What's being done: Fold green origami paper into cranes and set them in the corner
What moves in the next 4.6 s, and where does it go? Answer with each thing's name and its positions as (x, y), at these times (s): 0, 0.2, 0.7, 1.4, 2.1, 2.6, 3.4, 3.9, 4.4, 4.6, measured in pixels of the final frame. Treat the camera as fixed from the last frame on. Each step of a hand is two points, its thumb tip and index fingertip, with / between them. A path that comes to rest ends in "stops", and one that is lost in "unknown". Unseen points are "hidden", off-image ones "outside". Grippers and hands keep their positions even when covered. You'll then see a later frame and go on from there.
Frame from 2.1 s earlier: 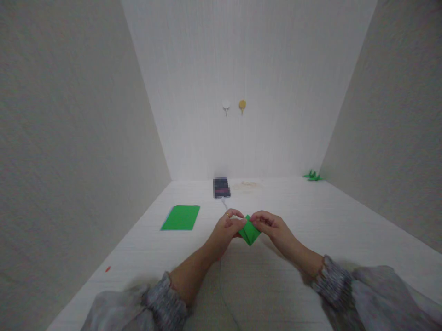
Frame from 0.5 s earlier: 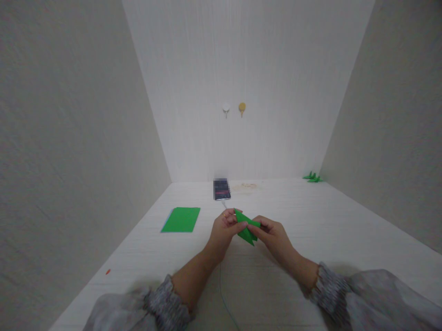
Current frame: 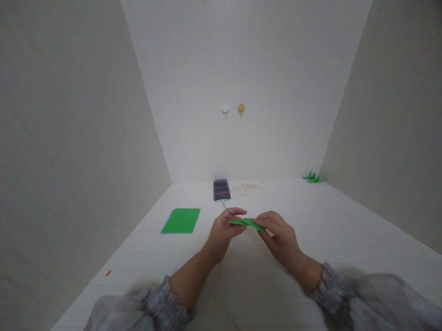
folded green origami paper: (247, 223) (249, 223) (245, 230) (253, 244) (254, 244) (254, 244) (256, 250) (257, 246) stops
left hand: (246, 226)/(243, 213) (244, 225)/(239, 210) (242, 230)/(236, 222) (248, 248)/(256, 250) (249, 246)/(250, 252) (249, 244)/(249, 247) (250, 251)/(248, 254) stops
right hand: (259, 226)/(251, 223) (261, 225)/(252, 223) (256, 236)/(249, 236) (258, 249)/(256, 250) (261, 244)/(262, 247) (264, 247)/(263, 249) unknown

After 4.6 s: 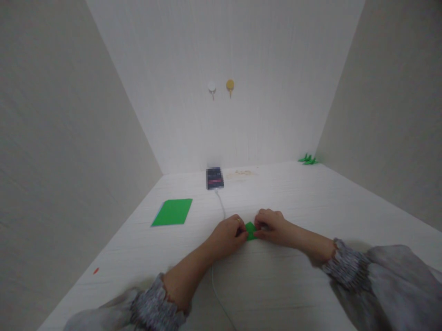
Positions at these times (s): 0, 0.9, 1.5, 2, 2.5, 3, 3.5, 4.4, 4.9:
left hand: (245, 234)/(245, 237) (244, 235)/(243, 235) (243, 234)/(245, 235) (247, 237)/(248, 235) (249, 236)/(247, 234) (244, 235)/(246, 233) (244, 239)/(243, 227) (239, 243)/(240, 229) (237, 245)/(239, 232)
right hand: (255, 234)/(259, 231) (256, 233)/(260, 233) (256, 232)/(260, 233) (256, 232)/(260, 233) (252, 232)/(259, 232) (250, 236)/(258, 233) (250, 236)/(255, 231) (259, 241)/(256, 237) (262, 241)/(258, 239)

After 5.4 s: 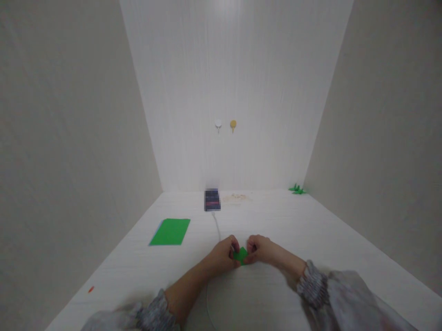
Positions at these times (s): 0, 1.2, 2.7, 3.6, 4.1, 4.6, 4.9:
left hand: (238, 264)/(238, 253) (240, 262)/(246, 264) unknown

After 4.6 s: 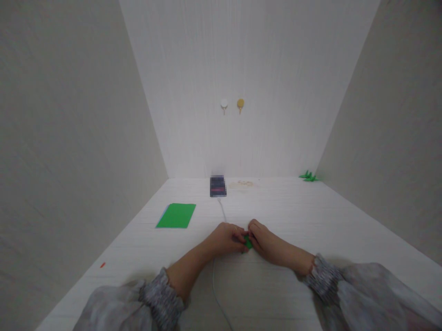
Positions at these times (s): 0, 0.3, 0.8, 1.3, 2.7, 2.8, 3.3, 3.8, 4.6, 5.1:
left hand: (248, 252)/(247, 247) (249, 248)/(247, 247) (249, 250)/(247, 247) (248, 254)/(247, 247) (248, 249)/(250, 250) (248, 249)/(250, 249) (246, 251)/(249, 248) (246, 251)/(249, 248) (252, 242)/(246, 229) (254, 250)/(247, 226)
right hand: (251, 236)/(249, 238) (252, 237)/(249, 238) (252, 236)/(249, 238) (254, 237)/(249, 236) (254, 239)/(256, 242) (256, 239)/(256, 241) (250, 237)/(258, 239) (253, 239)/(256, 239) stops

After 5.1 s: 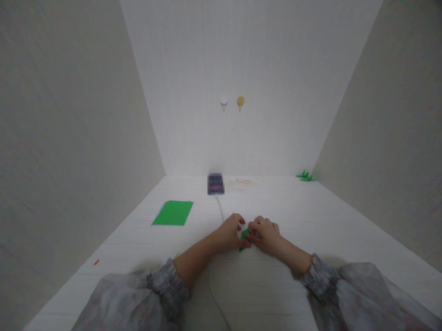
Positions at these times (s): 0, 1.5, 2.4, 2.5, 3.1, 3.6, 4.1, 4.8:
left hand: (251, 248)/(245, 224) (243, 252)/(247, 243) (248, 257)/(250, 242) (247, 256)/(249, 242) (245, 258)/(247, 242) (249, 248)/(248, 244) (245, 256)/(248, 243) (245, 255)/(248, 231)

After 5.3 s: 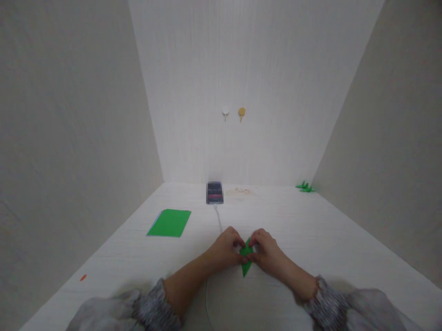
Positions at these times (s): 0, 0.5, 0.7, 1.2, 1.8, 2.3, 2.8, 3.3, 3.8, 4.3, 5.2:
left hand: (247, 264)/(245, 248) (246, 264)/(244, 247) (247, 261)/(243, 248) (238, 254)/(243, 250) (239, 254)/(244, 254) (241, 260)/(245, 261) (237, 263)/(238, 264) (240, 268)/(248, 265) (239, 265)/(239, 265) (239, 262)/(236, 266) (240, 259)/(236, 264)
right hand: (251, 252)/(250, 247) (251, 256)/(249, 245) (251, 256)/(249, 249) (252, 255)/(250, 255) (252, 255)/(250, 258) (256, 259)/(248, 264) (256, 259)/(253, 269) (258, 262)/(250, 267) (256, 265)/(249, 266) (263, 260)/(258, 268) (264, 261)/(264, 272)

